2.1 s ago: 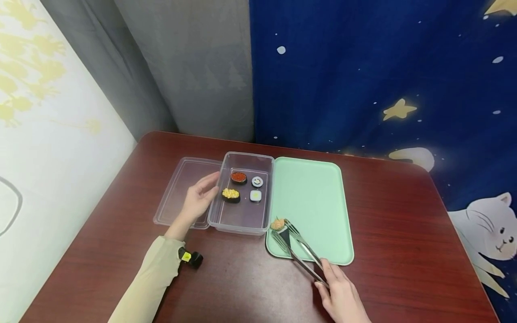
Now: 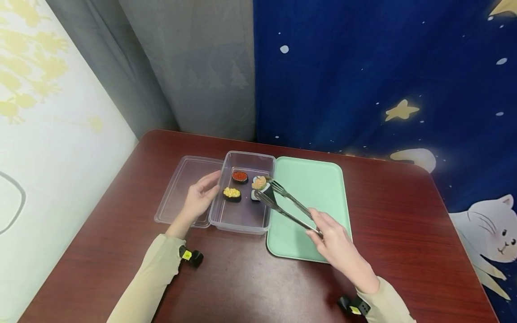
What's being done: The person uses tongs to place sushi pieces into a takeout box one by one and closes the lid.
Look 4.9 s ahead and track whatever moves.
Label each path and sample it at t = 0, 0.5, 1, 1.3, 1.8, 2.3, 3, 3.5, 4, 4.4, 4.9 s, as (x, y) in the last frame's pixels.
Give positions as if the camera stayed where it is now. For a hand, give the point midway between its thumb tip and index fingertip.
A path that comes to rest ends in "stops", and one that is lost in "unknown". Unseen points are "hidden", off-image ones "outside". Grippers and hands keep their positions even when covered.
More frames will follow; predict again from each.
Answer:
metal tongs: (291, 208) (272, 206) (267, 204) (265, 205) (262, 206) (259, 207) (271, 202) (294, 191) (334, 183) (363, 185) (370, 196)
cone-shaped sushi hand roll: (264, 188) (247, 193) (239, 198) (238, 205) (239, 209) (240, 212) (244, 214) stops
right hand: (303, 222) (286, 215) (280, 209) (279, 207) (278, 206) (277, 207) (282, 203) (305, 198) (342, 197) (364, 202) (375, 209)

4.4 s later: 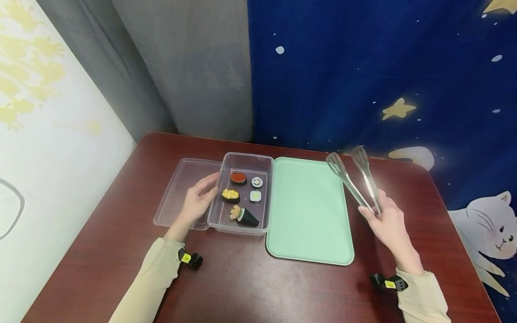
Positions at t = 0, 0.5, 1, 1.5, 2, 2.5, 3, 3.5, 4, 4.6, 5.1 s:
metal tongs: (360, 184) (368, 195) (368, 201) (367, 205) stops
clear plastic lid: (189, 193) (189, 193) (189, 193) (189, 193) (189, 193) (189, 193) (189, 193) (189, 193) (188, 193) (178, 201) (170, 202)
left hand: (213, 183) (212, 184) (213, 183) (212, 183) (209, 182) (185, 183) (162, 193) (156, 198) (155, 197) (142, 204) (135, 206)
right hand: (363, 201) (374, 208) (370, 211) (366, 210) (363, 199) (319, 184) (245, 187) (182, 204) (171, 208) (180, 208) (181, 205)

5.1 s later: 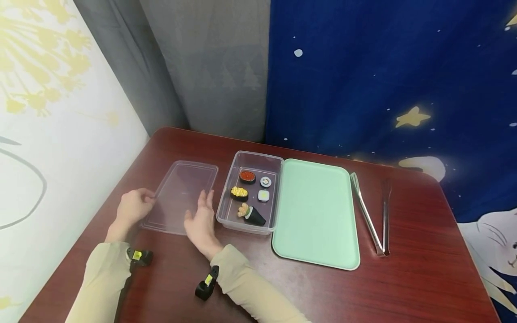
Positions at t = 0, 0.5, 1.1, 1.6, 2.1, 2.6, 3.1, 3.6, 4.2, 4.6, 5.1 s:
clear plastic lid: (181, 196) (167, 179) (154, 162) (152, 177) (165, 174) (195, 168) (230, 164) (251, 172) (250, 186) stops
left hand: (146, 198) (131, 189) (121, 175) unknown
right hand: (191, 200) (188, 183) (187, 173) (188, 168) (195, 166) (227, 159) (262, 157) (280, 167) (278, 183) (279, 185) (276, 160)

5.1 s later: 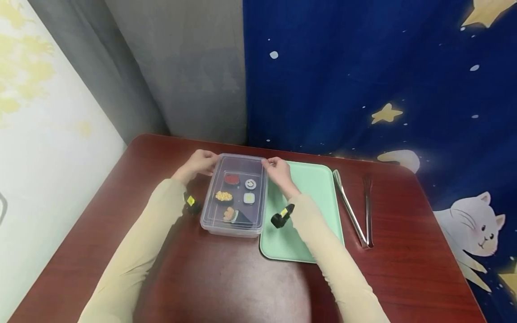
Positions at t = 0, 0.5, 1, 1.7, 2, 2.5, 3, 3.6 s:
left hand: (215, 159) (216, 161) (201, 211) (199, 227) (200, 223) (213, 162) (217, 160) (218, 161)
right hand: (260, 162) (258, 163) (260, 207) (255, 231) (257, 229) (261, 170) (260, 164) (260, 164)

